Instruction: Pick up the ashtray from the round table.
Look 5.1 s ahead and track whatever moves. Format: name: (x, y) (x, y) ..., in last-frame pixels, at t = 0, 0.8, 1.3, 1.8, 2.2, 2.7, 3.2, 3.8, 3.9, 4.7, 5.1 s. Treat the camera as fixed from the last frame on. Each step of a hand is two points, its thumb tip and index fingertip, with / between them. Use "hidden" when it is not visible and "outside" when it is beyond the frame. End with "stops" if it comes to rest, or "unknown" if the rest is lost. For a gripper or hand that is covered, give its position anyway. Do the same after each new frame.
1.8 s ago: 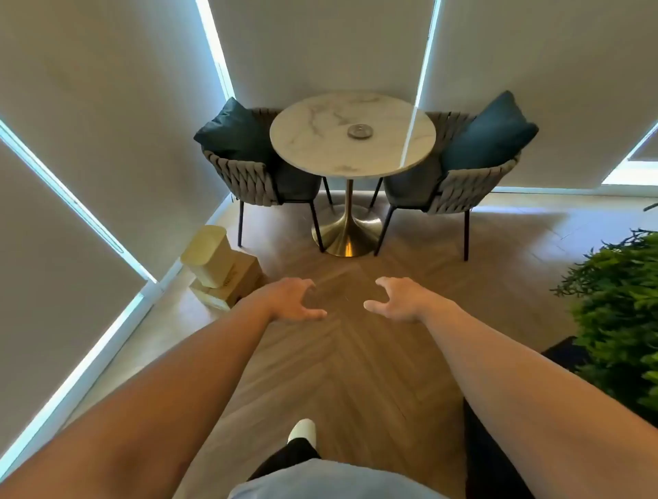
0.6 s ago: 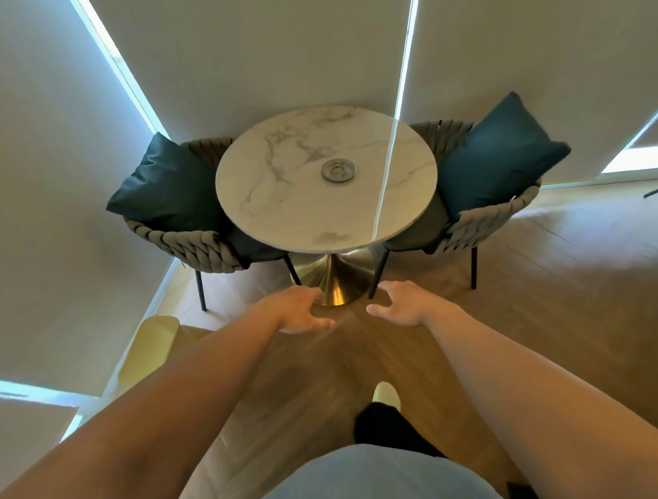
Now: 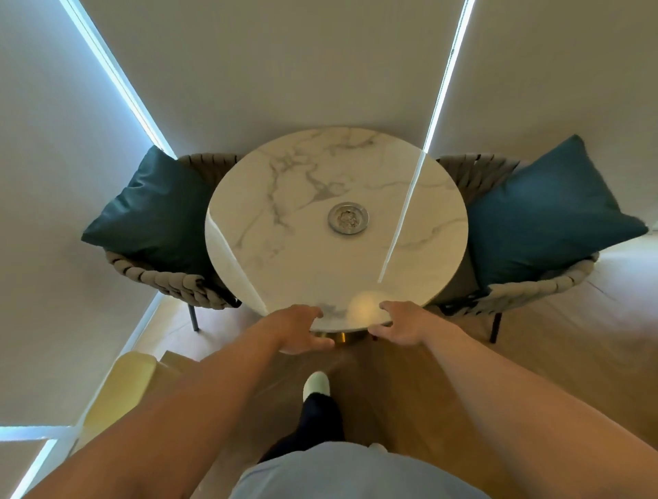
round metal ashtray: (349, 218) (349, 218) (349, 218) (347, 218) (346, 220) (347, 222) (347, 219) (336, 211) (332, 210) (316, 240) (285, 274)
left hand: (334, 342)/(324, 312) (318, 238)/(313, 219) (337, 233)/(326, 209) (342, 234)/(330, 204) (342, 236)/(329, 206) (344, 233)/(330, 207) (344, 231)/(330, 207) (330, 228)/(319, 202) (326, 227)/(315, 201) (316, 262)/(298, 232) (293, 297)/(263, 268)
right hand: (367, 327)/(381, 300) (348, 238)/(366, 231) (358, 231)/(369, 208) (355, 234)/(362, 203) (352, 236)/(358, 202) (353, 238)/(359, 204) (353, 236)/(358, 202) (341, 228)/(348, 193) (337, 227)/(344, 193) (328, 263)/(326, 223) (307, 296)/(288, 251)

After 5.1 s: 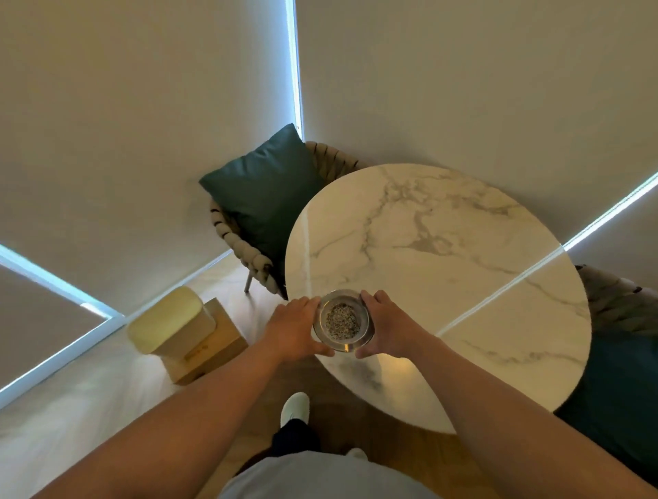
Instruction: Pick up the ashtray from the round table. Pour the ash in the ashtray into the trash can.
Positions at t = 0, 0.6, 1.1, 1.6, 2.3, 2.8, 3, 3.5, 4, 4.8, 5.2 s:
round metal ashtray: (343, 320) (208, 304) (144, 310) (132, 290) (150, 310) (157, 312) (159, 313) (161, 311) (157, 312) (163, 315) (164, 315)
left hand: (339, 352)/(326, 302) (210, 332)/(193, 301) (148, 337)/(123, 305) (140, 311)/(109, 292) (153, 324)/(131, 309) (158, 330)/(140, 309) (157, 332)/(144, 309) (157, 337)/(130, 318) (161, 344)/(130, 319) stops
right hand: (353, 359)/(359, 297) (221, 331)/(221, 274) (162, 335)/(152, 282) (154, 310)/(137, 270) (162, 292)/(160, 291) (166, 297)/(168, 298) (169, 301)/(172, 300) (174, 301)/(172, 300) (172, 310)/(170, 309) (182, 318)/(177, 315) (180, 319)/(176, 318)

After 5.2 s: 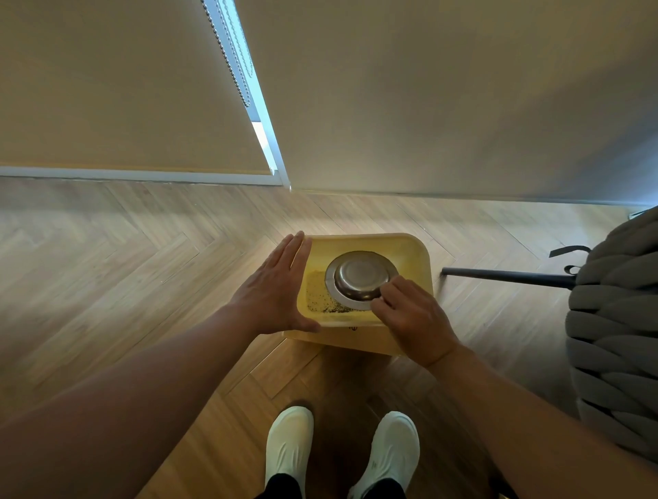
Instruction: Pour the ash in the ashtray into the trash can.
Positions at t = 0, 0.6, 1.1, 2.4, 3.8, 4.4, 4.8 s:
round metal ashtray: (362, 279) (358, 280) (357, 281) (366, 280) (349, 280) stops
left hand: (325, 329)/(308, 236) (324, 332)/(307, 239) (325, 334)/(309, 240) (324, 331)/(313, 239) (336, 321)/(322, 247) stops
right hand: (380, 307)/(380, 305) (376, 309)/(376, 307) (381, 308)/(380, 304) (392, 286)/(397, 279) (377, 287)/(383, 260) (362, 325)/(375, 246) (362, 325)/(372, 248)

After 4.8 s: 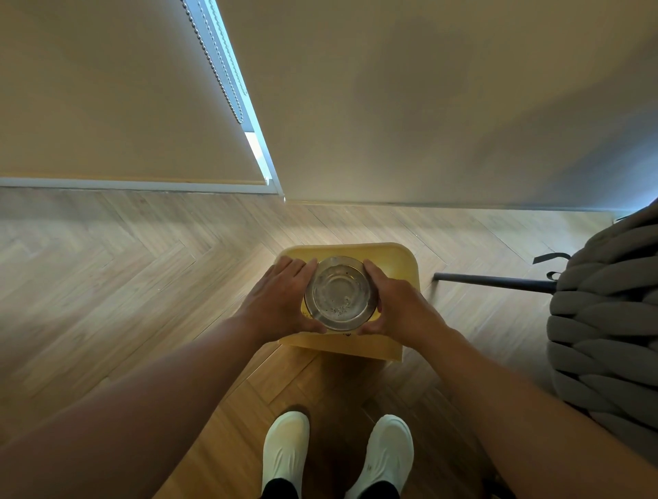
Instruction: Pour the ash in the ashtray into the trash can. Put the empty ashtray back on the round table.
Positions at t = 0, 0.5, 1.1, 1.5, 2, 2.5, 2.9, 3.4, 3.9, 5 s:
round metal ashtray: (340, 293) (343, 300) (357, 349) hidden hidden hidden hidden hidden hidden hidden
left hand: (328, 332)/(316, 259) (331, 339)/(319, 270) (317, 453)/(309, 274) unknown
right hand: (353, 332)/(362, 258) (356, 344)/(368, 265) (368, 455)/(419, 274) unknown

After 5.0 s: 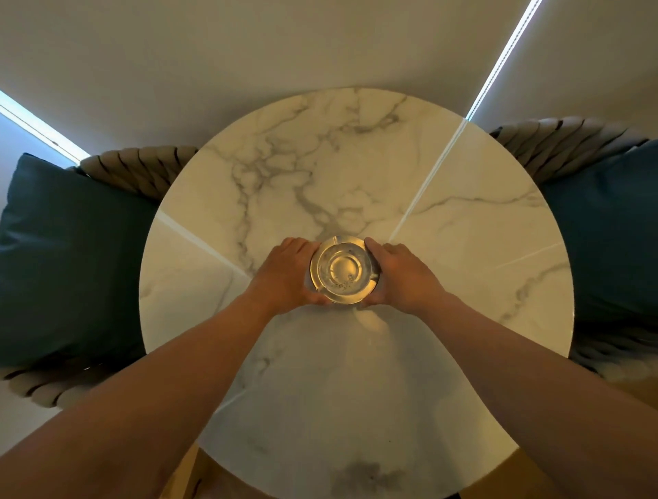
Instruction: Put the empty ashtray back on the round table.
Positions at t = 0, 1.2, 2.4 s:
right hand: (356, 308)/(365, 242) (364, 309)/(371, 238) (373, 310)/(383, 238)

